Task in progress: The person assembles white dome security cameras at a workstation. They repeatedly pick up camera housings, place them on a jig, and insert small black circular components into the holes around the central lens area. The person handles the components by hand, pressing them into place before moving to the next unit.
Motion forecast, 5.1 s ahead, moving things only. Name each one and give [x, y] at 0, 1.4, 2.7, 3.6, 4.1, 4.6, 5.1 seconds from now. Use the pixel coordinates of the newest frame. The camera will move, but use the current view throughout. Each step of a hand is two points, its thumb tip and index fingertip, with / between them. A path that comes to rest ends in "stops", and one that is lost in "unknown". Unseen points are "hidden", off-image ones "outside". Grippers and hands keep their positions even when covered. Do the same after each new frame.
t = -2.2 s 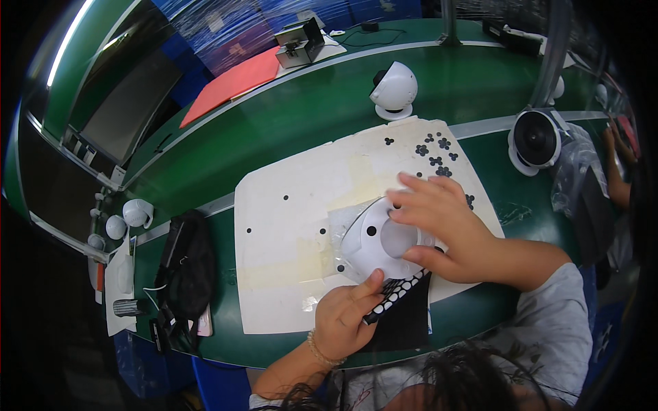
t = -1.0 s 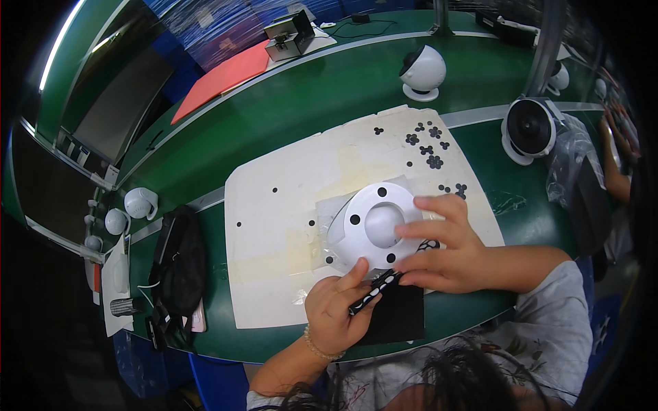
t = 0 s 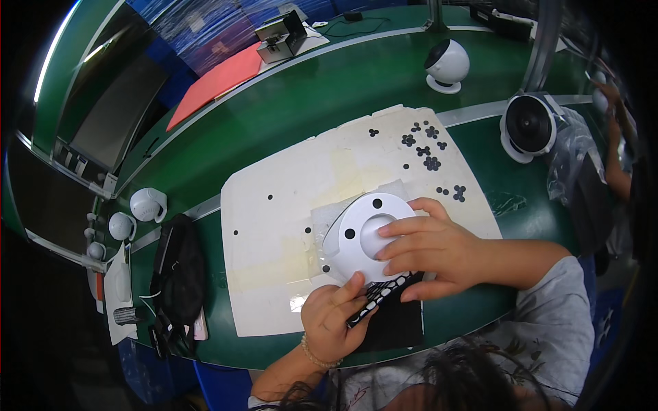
black sheet of adhesive pads: [392, 309] [394, 308] [396, 309] [389, 310] [406, 298] [391, 307] [387, 320]
white dome camera: [368, 236] [374, 238] [373, 237] [369, 184] [371, 80] stops
white dome camera: [447, 65] [495, 121] [496, 129] stops
white dome camera: [149, 204] [149, 204] [149, 204] [149, 204] [149, 204] [195, 147] [291, 261]
left hand: [368, 302]/[360, 300] [365, 303]/[359, 297] [369, 303]/[359, 300] [366, 302]/[359, 295] [370, 315]/[383, 301] [369, 315]/[379, 298] [369, 320]/[369, 304]
right hand: [405, 296]/[394, 271] [488, 167]/[487, 153] [422, 248]/[419, 240] [401, 157]/[388, 157] [338, 132]/[339, 127] [253, 158]/[258, 143] [375, 170]/[373, 171]

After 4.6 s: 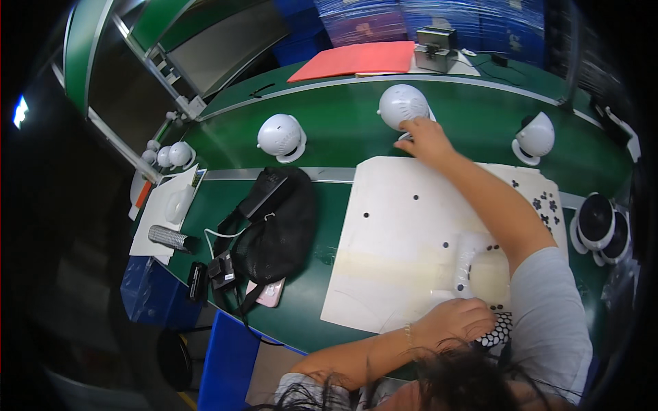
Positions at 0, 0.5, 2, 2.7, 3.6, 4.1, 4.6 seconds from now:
black sheet of adhesive pads: [496, 334] [497, 344] [489, 362] [501, 340] [498, 345] stops
white dome camera: [404, 108] [541, 256] [527, 279] [529, 280] [520, 279] [524, 275] [524, 274]
left hand: [472, 337]/[490, 324] [481, 340]/[493, 326] [468, 344]/[485, 328] [468, 346]/[487, 330] [470, 345]/[492, 329] [478, 336]/[489, 328] [486, 335]/[487, 327]
right hand: [400, 146]/[407, 134] [542, 218]/[535, 217] [497, 364]/[495, 360] [543, 260]/[550, 215] [522, 281]/[528, 246] [527, 313]/[530, 303] [525, 313]/[528, 306]

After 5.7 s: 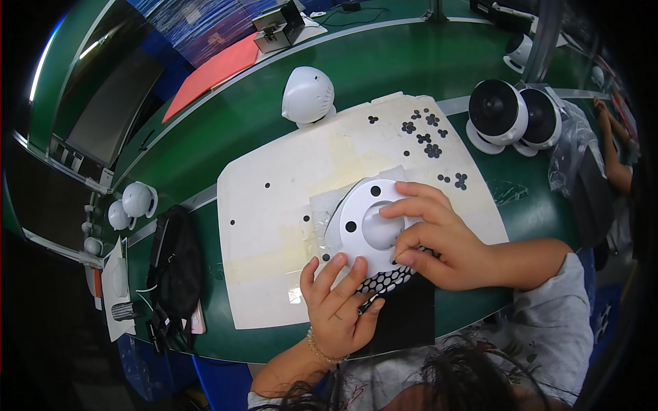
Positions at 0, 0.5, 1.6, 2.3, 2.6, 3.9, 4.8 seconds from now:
black sheet of adhesive pads: [401, 306] [398, 316] [405, 300] [405, 297] [409, 298] [389, 313] [374, 305]
white dome camera: [370, 226] [375, 222] [379, 224] [381, 224] [340, 110] [461, 38] [461, 38]
white dome camera: [307, 96] [307, 96] [307, 96] [307, 96] [307, 96] [362, 221] [362, 226]
left hand: [379, 299]/[361, 294] [382, 301]/[363, 295] [384, 307]/[367, 296] [384, 309]/[366, 297] [393, 322]/[378, 310] [361, 315]/[364, 299] [346, 303]/[340, 292]
right hand: [404, 263]/[405, 256] [398, 299]/[384, 283] [425, 230]/[420, 221] [423, 223]/[415, 208] [366, 110]/[366, 107] [369, 186]/[361, 173] [414, 290]/[396, 260]

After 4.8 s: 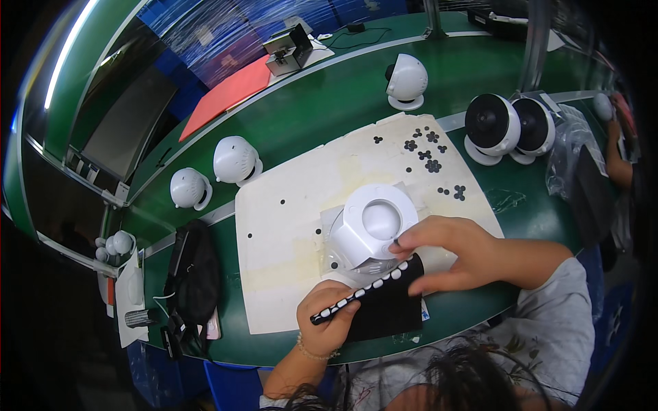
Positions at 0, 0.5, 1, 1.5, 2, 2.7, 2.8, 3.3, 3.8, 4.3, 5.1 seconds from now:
white dome camera: [372, 226] [372, 226] [372, 226] [374, 227] [378, 230] [371, 239] [369, 240] [369, 236] stops
left hand: [358, 301]/[353, 291] [348, 298]/[342, 292] [350, 297]/[344, 290] [363, 298]/[365, 284] [362, 312]/[371, 294] [365, 309]/[373, 290] [365, 309]/[374, 290] [364, 307]/[374, 287] [365, 301]/[370, 287] stops
right hand: [417, 283]/[399, 255] [422, 266]/[412, 223] [409, 270]/[391, 246] [403, 192]/[389, 129] [398, 199]/[368, 149] [380, 226]/[357, 173] [377, 228]/[354, 174] [393, 240]/[375, 223] [402, 260]/[402, 256] [411, 270]/[399, 255] [419, 279]/[416, 279]

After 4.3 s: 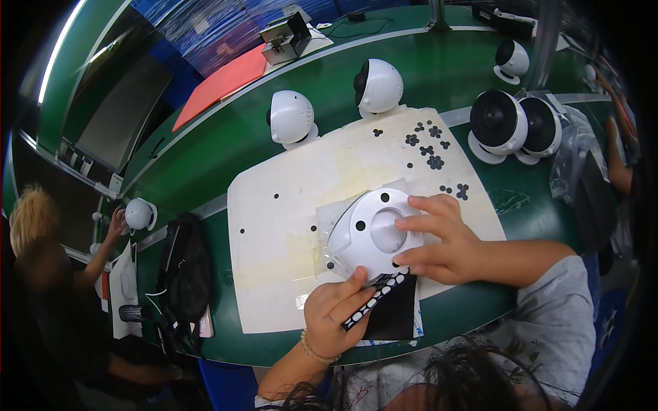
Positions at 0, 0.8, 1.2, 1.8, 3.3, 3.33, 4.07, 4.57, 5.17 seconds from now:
black sheet of adhesive pads: [389, 307] [390, 306] [391, 301] [392, 302] [359, 274] stops
white dome camera: [374, 232] [371, 231] [369, 233] [366, 237] [314, 115] stops
white dome camera: [378, 87] [378, 87] [378, 87] [378, 87] [378, 87] [378, 87] [490, 64] [501, 27] [535, 180]
white dome camera: [292, 117] [292, 117] [292, 117] [292, 117] [292, 117] [292, 117] [439, 75] [344, 100] [273, 222]
left hand: [365, 303]/[370, 289] [366, 301]/[365, 292] [365, 301]/[365, 291] [364, 302]/[364, 291] [341, 248]/[321, 232] [339, 246]/[314, 224] [454, 90]/[426, 52] [380, 157]/[282, 68] [277, 239]/[231, 213]
right hand: [413, 274]/[401, 258] [421, 284]/[418, 284] [424, 236]/[420, 231] [422, 242]/[418, 233] [381, 128]/[365, 116] [394, 114]/[375, 103] [483, 64]/[484, 47] [490, 33]/[493, 13] [559, 177]/[547, 141]

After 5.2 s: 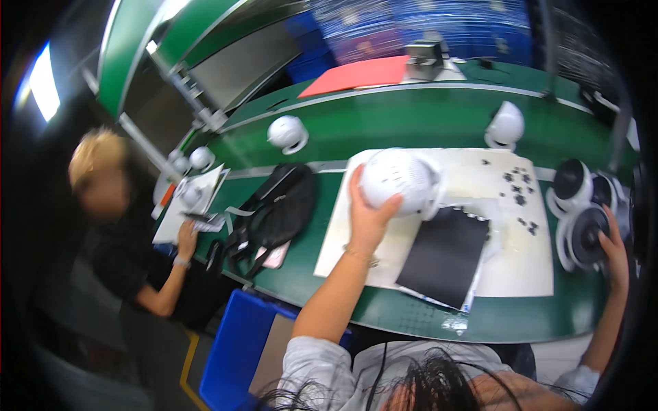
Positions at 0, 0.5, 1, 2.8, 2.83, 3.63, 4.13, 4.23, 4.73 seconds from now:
black sheet of adhesive pads: [444, 257] [444, 257] [444, 257] [448, 266] [448, 265] [446, 287] [444, 296] [442, 298] [448, 302]
white dome camera: [586, 237] [580, 230] [603, 244] stops
white dome camera: [401, 183] [386, 192] [391, 196] [481, 208] [481, 208] [481, 208] [481, 208] [481, 208] [472, 222]
left hand: [402, 195]/[365, 165] [379, 211]/[346, 178] [382, 221]/[344, 180] [443, 251]/[425, 227] [447, 252]/[429, 224] [435, 262]/[424, 261] [438, 273]/[441, 259] [438, 274]/[442, 259] [435, 284]/[443, 272]
right hand: [604, 242]/[604, 211] [591, 233]/[599, 204] [614, 249]/[625, 228] [494, 249]/[490, 223] [494, 246]/[490, 224] [494, 251]/[491, 237] [478, 262]/[471, 235] [477, 271]/[462, 257] [503, 205]/[506, 159]

